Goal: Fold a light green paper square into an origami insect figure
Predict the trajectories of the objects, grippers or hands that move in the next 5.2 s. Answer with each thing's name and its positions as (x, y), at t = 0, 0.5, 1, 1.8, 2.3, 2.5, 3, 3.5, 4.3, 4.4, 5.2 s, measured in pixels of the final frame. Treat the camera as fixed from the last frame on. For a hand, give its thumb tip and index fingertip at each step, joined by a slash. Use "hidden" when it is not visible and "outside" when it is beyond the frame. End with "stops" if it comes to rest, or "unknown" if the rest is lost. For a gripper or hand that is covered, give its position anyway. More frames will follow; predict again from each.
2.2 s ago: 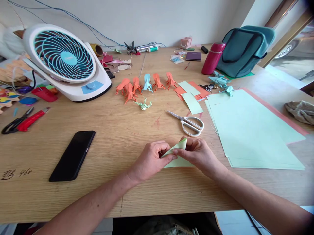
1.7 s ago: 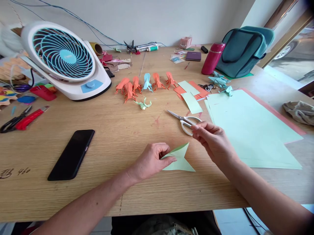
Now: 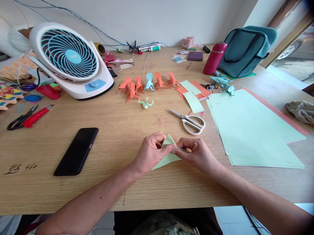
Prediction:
folded light green paper: (168, 155) (167, 154) (166, 153) (166, 154) (166, 153) (167, 153) (177, 137) (174, 143) (169, 148) (169, 148) (163, 148)
left hand: (179, 146)/(163, 151) (177, 145)/(168, 151) (177, 143)/(170, 148) (176, 134)/(167, 142) (174, 130)/(169, 137) (171, 127)/(171, 132) (171, 140)/(165, 144) (167, 134)/(161, 138) (165, 131)/(160, 127) (162, 128)/(159, 128) (158, 133)/(153, 138)
right hand: (170, 150)/(181, 156) (171, 149)/(182, 156) (171, 149)/(184, 156) (172, 151)/(183, 157) (172, 152)/(183, 157) (172, 151)/(181, 157) (179, 138)/(182, 141) (177, 140)/(179, 150) (175, 147)/(178, 152) (176, 146)/(178, 151) (178, 152)/(170, 148)

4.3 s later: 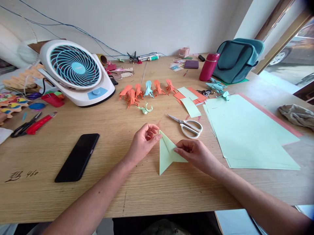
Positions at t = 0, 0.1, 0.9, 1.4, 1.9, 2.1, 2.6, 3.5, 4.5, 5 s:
folded light green paper: (168, 152) (168, 152) (162, 152) (163, 153) (166, 153) (166, 154) (167, 155) (170, 160) (172, 159) (175, 159)
left hand: (163, 135)/(159, 132) (160, 133)/(158, 133) (157, 137)/(153, 143) (167, 140)/(163, 150) (168, 143)/(163, 151) (167, 143)/(163, 151) (166, 143)/(164, 151) (173, 152)/(177, 150) (175, 155)/(175, 151) (173, 157)/(176, 153)
right hand: (174, 150)/(177, 156) (174, 149)/(177, 155) (177, 155)/(169, 152) (172, 162)/(167, 155) (177, 166)/(175, 160) (175, 166)/(173, 153) (174, 166)/(175, 149) (175, 166)/(178, 162) (178, 172)/(182, 170) (179, 178)/(185, 177)

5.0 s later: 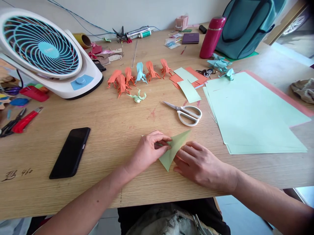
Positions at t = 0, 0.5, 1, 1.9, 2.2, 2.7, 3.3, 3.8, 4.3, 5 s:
folded light green paper: (171, 149) (171, 148) (172, 148) (171, 152) (165, 152) (166, 134) (166, 115) (172, 124) (167, 119) (172, 110)
left hand: (169, 147)/(172, 143) (172, 158)/(176, 146) (173, 163)/(177, 146) (176, 142)/(172, 146) (170, 141)/(167, 145) (160, 122)/(156, 107) (174, 123)/(173, 118) (177, 133)/(175, 129) (172, 127)/(170, 123) (166, 116)/(168, 115)
right hand: (176, 168)/(181, 167) (186, 167)/(179, 158) (185, 153)/(182, 145) (186, 143)/(189, 142) (175, 146)/(181, 148) (181, 128)/(192, 138) (183, 123)/(191, 136) (178, 126)/(190, 135) (175, 130)/(184, 138) (180, 123)/(184, 134)

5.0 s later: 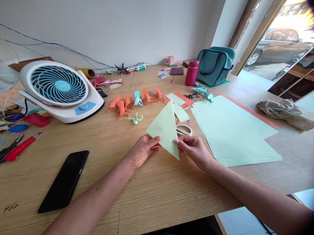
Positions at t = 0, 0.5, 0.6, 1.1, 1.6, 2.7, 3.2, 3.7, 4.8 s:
folded light green paper: (166, 131) (155, 128) (152, 128) (144, 124) (140, 124) (139, 126) stops
white-handled scissors: (179, 129) (179, 129) (179, 129) (176, 130) (173, 141) (168, 155) stops
left hand: (161, 136)/(163, 135) (164, 136)/(160, 133) (161, 134)/(157, 129) (155, 128)/(150, 123) (149, 126)/(146, 123) (150, 129)/(147, 127) (150, 128)/(148, 129) (150, 129)/(148, 128) (151, 130)/(151, 130)
right hand: (174, 141)/(179, 151) (165, 155)/(174, 160) (167, 156)/(174, 161) (181, 135)/(182, 134) (167, 149)/(169, 151) (163, 160)/(168, 167) stops

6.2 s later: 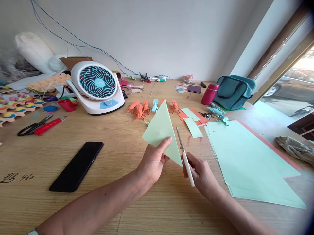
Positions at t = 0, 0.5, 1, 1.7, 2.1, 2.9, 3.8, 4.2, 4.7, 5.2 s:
folded light green paper: (163, 133) (163, 131) (170, 132) (188, 175) (188, 170) (187, 174) (177, 159) (175, 160) (174, 164) (167, 169)
white-handled scissors: (184, 155) (194, 147) (197, 148) stops
left hand: (173, 137)/(169, 134) (173, 136)/(169, 134) (180, 143)/(176, 140) (183, 163)/(185, 159) (183, 168)/(184, 166) (184, 158)/(181, 156) (185, 160)/(181, 155) (182, 160)/(178, 155) (163, 145)/(162, 139) (171, 200)/(173, 168)
right hand: (181, 159)/(186, 170) (196, 152)/(198, 151) (191, 152)/(189, 149) (199, 154)/(199, 157) (194, 153)/(196, 146) (194, 156)/(191, 149) (182, 160)/(189, 167) (180, 160)/(185, 166) (184, 160)/(182, 165) (187, 155)/(181, 151)

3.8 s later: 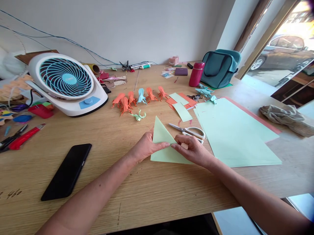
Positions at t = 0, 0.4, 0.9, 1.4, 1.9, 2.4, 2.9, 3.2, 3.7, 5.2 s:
folded light green paper: (166, 146) (165, 147) (165, 151) (159, 156) (158, 156) (156, 157) (158, 157) (158, 157) (158, 156) (162, 157)
left hand: (173, 145)/(171, 141) (172, 146)/(168, 141) (151, 135)/(150, 129) (166, 183)/(165, 155) (167, 183)/(163, 154) (168, 184)/(164, 154) (167, 187)/(167, 156) unknown
right hand: (171, 146)/(179, 151) (169, 146)/(176, 151) (174, 146)/(174, 150) (176, 140)/(171, 137) (163, 170)/(157, 150) (169, 165)/(167, 140) (180, 142)/(179, 137) (178, 142)/(182, 142) (174, 141)/(177, 142) (171, 152)/(167, 149)

